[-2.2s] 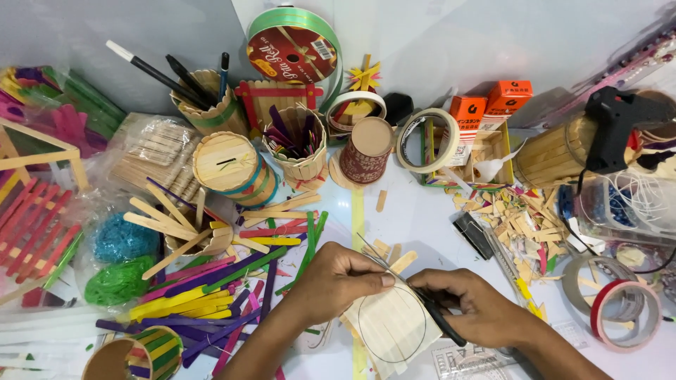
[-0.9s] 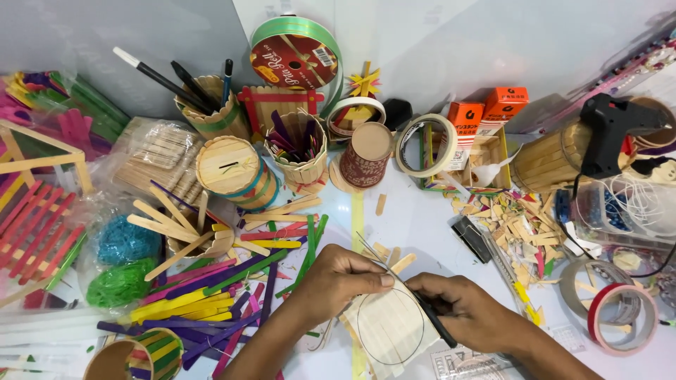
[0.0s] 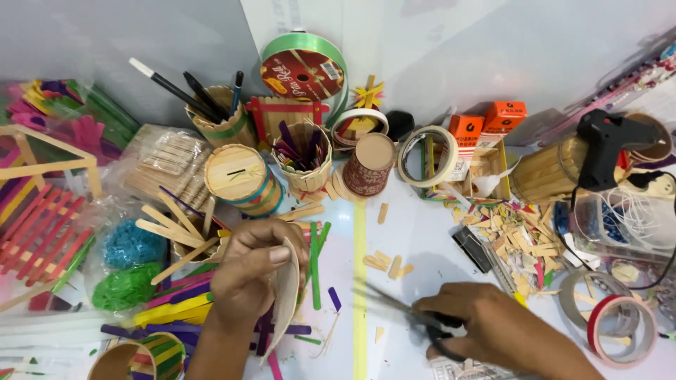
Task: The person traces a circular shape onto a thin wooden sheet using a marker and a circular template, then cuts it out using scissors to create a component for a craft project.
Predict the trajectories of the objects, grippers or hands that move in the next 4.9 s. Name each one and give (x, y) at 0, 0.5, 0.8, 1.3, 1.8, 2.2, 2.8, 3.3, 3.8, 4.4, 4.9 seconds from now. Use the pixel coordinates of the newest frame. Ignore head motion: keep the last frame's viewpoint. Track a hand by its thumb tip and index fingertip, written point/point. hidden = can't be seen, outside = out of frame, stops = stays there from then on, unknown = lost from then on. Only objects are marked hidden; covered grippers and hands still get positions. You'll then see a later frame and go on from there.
wooden sheet with traced circle: (283, 296) (294, 285) (297, 287) (298, 284) (295, 283) (295, 282) (299, 279) (336, 265) (351, 243) (326, 238) (325, 244)
black-handled scissors: (417, 315) (406, 333) (406, 333) (406, 333) (406, 333) (406, 333) (406, 333) (406, 333) (406, 333) (401, 330) (444, 279)
bunch of wooden stick offcuts: (387, 265) (383, 263) (348, 243) (344, 236) (340, 235) (337, 219) (329, 201) stops
short wooden stick piece: (382, 213) (382, 213) (368, 216) (348, 220) (344, 221) (350, 207) hidden hidden hidden hidden hidden
left hand: (285, 256)/(305, 260) (289, 249)/(309, 253) (292, 250)/(313, 257) (290, 245)/(311, 251) (289, 246)/(312, 248) (287, 246)/(310, 249) (294, 242)/(314, 244) (332, 227)/(337, 222) (346, 231)/(346, 234) (325, 219)/(325, 213) (327, 216)/(328, 214)
right hand: (429, 351)/(416, 309) (411, 293)/(400, 265) (352, 228)/(357, 226) (371, 229)/(362, 209) (355, 228)/(347, 221) (345, 244)/(351, 237) (350, 225)/(337, 222) (370, 261)/(367, 251) (386, 246)/(383, 250) (421, 339)/(412, 334) (446, 321)/(423, 266)

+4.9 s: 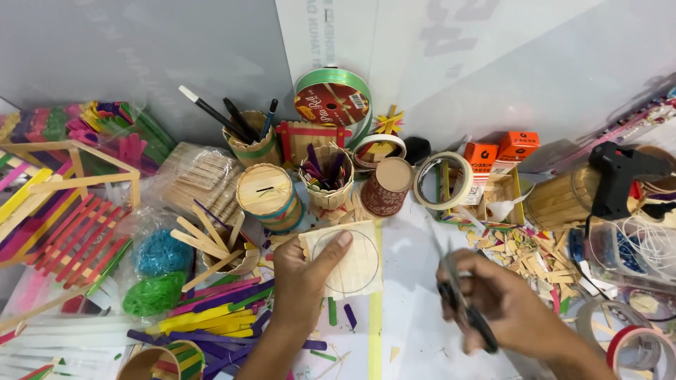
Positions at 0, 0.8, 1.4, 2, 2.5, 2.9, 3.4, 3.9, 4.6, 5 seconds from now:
wooden sheet with traced circle: (345, 261) (365, 275) (363, 275) (363, 275) (363, 274) (362, 274) (372, 284) stops
black-handled scissors: (461, 299) (411, 295) (411, 296) (410, 294) (408, 292) (408, 292) (415, 295) stops
left hand: (349, 234)/(349, 232) (372, 252)/(372, 264) (370, 251)/(370, 264) (371, 249)/(369, 254) (369, 247)/(366, 245) (368, 247)/(367, 243) (378, 258)/(375, 274) (377, 258)/(377, 269) (377, 258)/(369, 276) (378, 259)/(369, 278)
right hand: (462, 341)/(439, 285) (405, 327)/(392, 292) (403, 329)/(394, 299) (402, 328)/(395, 297) (401, 330)/(393, 291) (401, 331)/(393, 288) (407, 329)/(396, 293) (407, 329)/(395, 289) (409, 331)/(398, 288) (410, 334)/(403, 289)

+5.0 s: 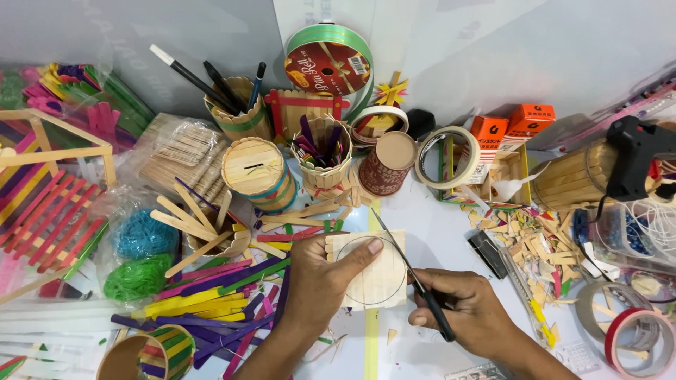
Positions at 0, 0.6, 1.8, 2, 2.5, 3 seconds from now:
wooden sheet with traced circle: (370, 270) (375, 256) (381, 271) stops
left hand: (379, 243)/(369, 263) (316, 233)/(343, 237) (382, 246)/(347, 281) (381, 245)/(344, 280) (381, 246)/(336, 279) (381, 246)/(343, 280)
right hand: (411, 319)/(403, 272) (411, 305)/(402, 266) (415, 315)/(402, 285) (416, 315)/(403, 286) (417, 316)/(403, 284) (420, 318)/(403, 278)

